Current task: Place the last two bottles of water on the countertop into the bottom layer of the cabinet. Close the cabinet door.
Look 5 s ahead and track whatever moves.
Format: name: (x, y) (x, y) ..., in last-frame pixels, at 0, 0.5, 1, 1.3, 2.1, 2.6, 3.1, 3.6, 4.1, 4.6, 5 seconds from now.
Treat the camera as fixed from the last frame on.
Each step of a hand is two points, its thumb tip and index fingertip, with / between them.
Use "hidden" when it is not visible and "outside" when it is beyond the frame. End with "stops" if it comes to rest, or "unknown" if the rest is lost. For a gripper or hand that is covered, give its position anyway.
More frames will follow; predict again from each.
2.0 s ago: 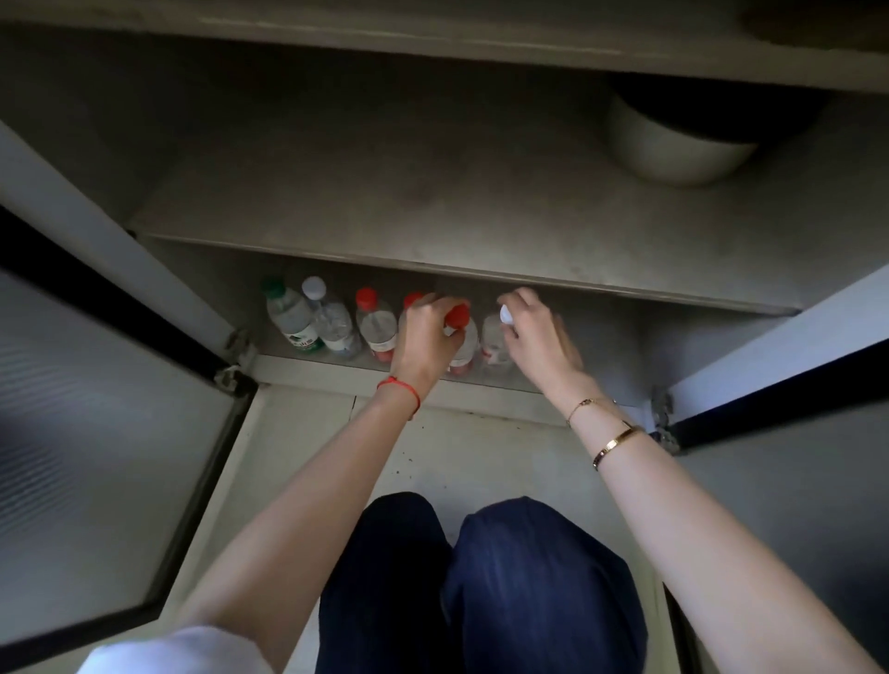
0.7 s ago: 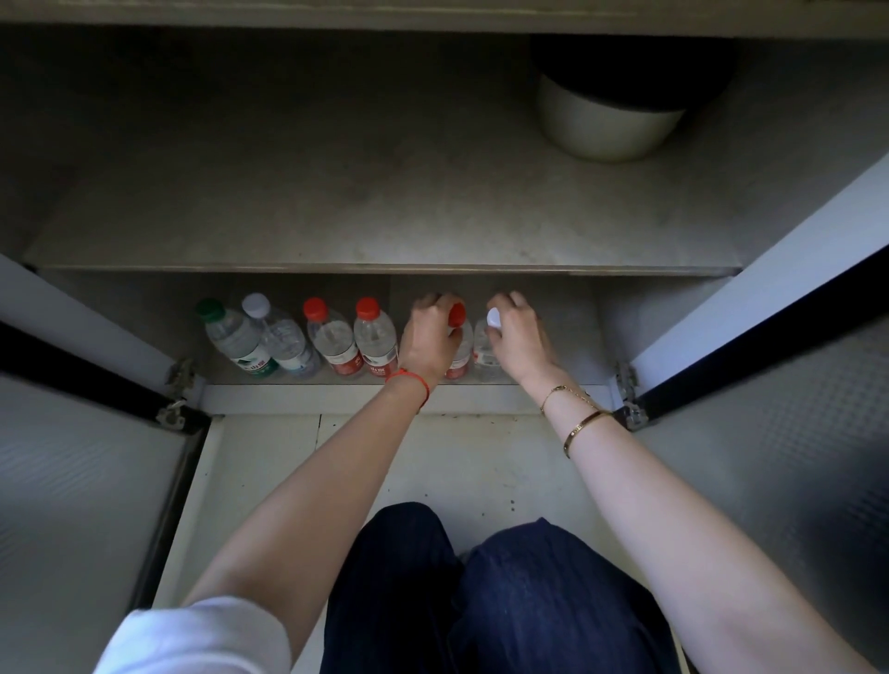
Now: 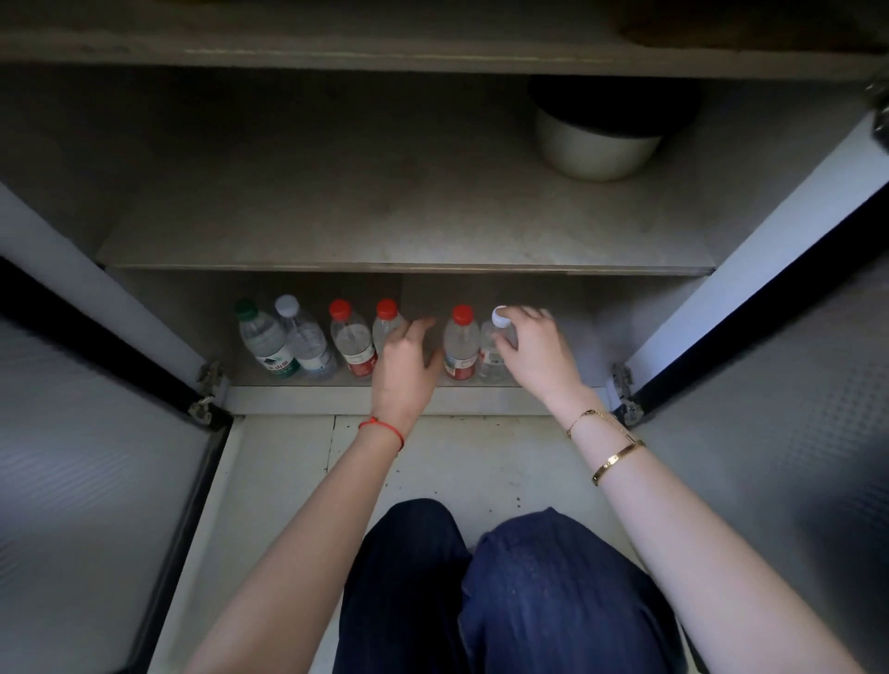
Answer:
gray cabinet door with black trim: (90, 486) (90, 486) (90, 486) (90, 486) outside outside (116, 375) (188, 288) (193, 260) (191, 257) (211, 290)
left hand: (435, 348)/(431, 320) (281, 412)/(262, 367) outside unknown
right hand: (499, 332)/(502, 312) (347, 358)/(338, 304) outside unknown

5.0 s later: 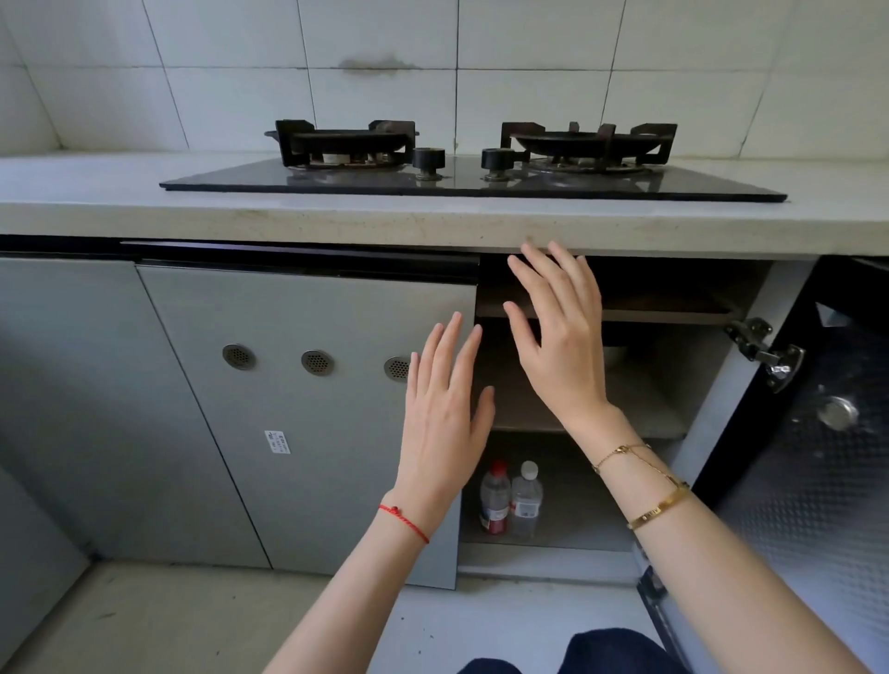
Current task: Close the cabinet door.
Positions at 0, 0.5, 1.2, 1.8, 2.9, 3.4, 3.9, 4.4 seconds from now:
gray cabinet door with black trim: (806, 479) (806, 479) (806, 479) outside outside (719, 639) (630, 479) (612, 414)
left hand: (482, 386)/(473, 329) (636, 390)/(642, 325) outside outside outside (590, 535)/(577, 457) (495, 422)/(459, 365) (478, 375)/(422, 322)
right hand: (516, 294)/(522, 253) (706, 354)/(735, 306) outside outside outside (635, 476)/(659, 397) (508, 366)/(521, 304) (489, 331)/(498, 272)

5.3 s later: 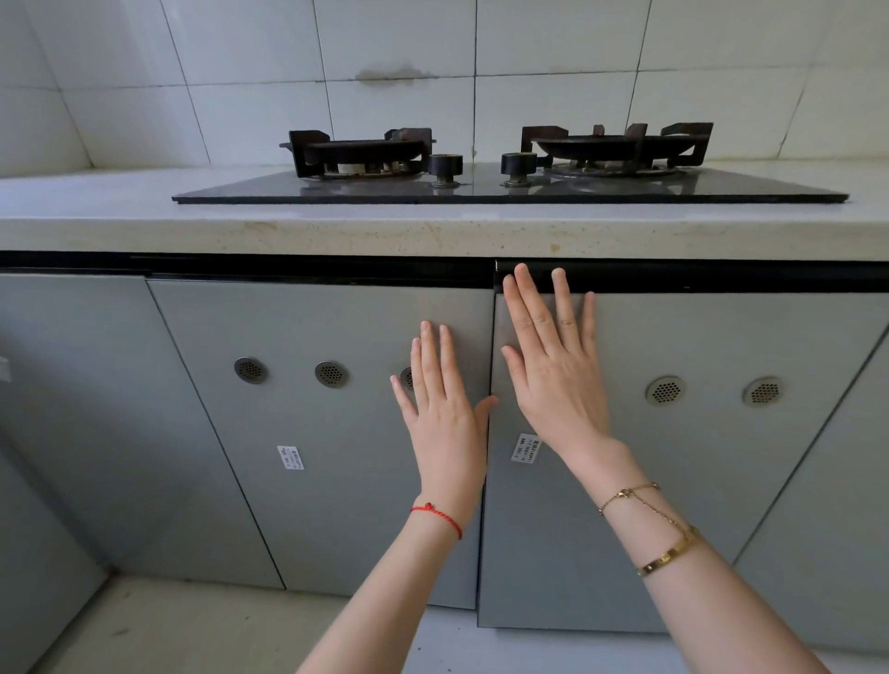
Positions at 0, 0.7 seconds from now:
gray cabinet door with black trim: (340, 434) (351, 461)
gray cabinet door with black trim: (660, 447) (690, 470)
left hand: (491, 394)/(439, 335) (435, 409)/(412, 338)
right hand: (509, 342)/(518, 280) (549, 387)/(566, 326)

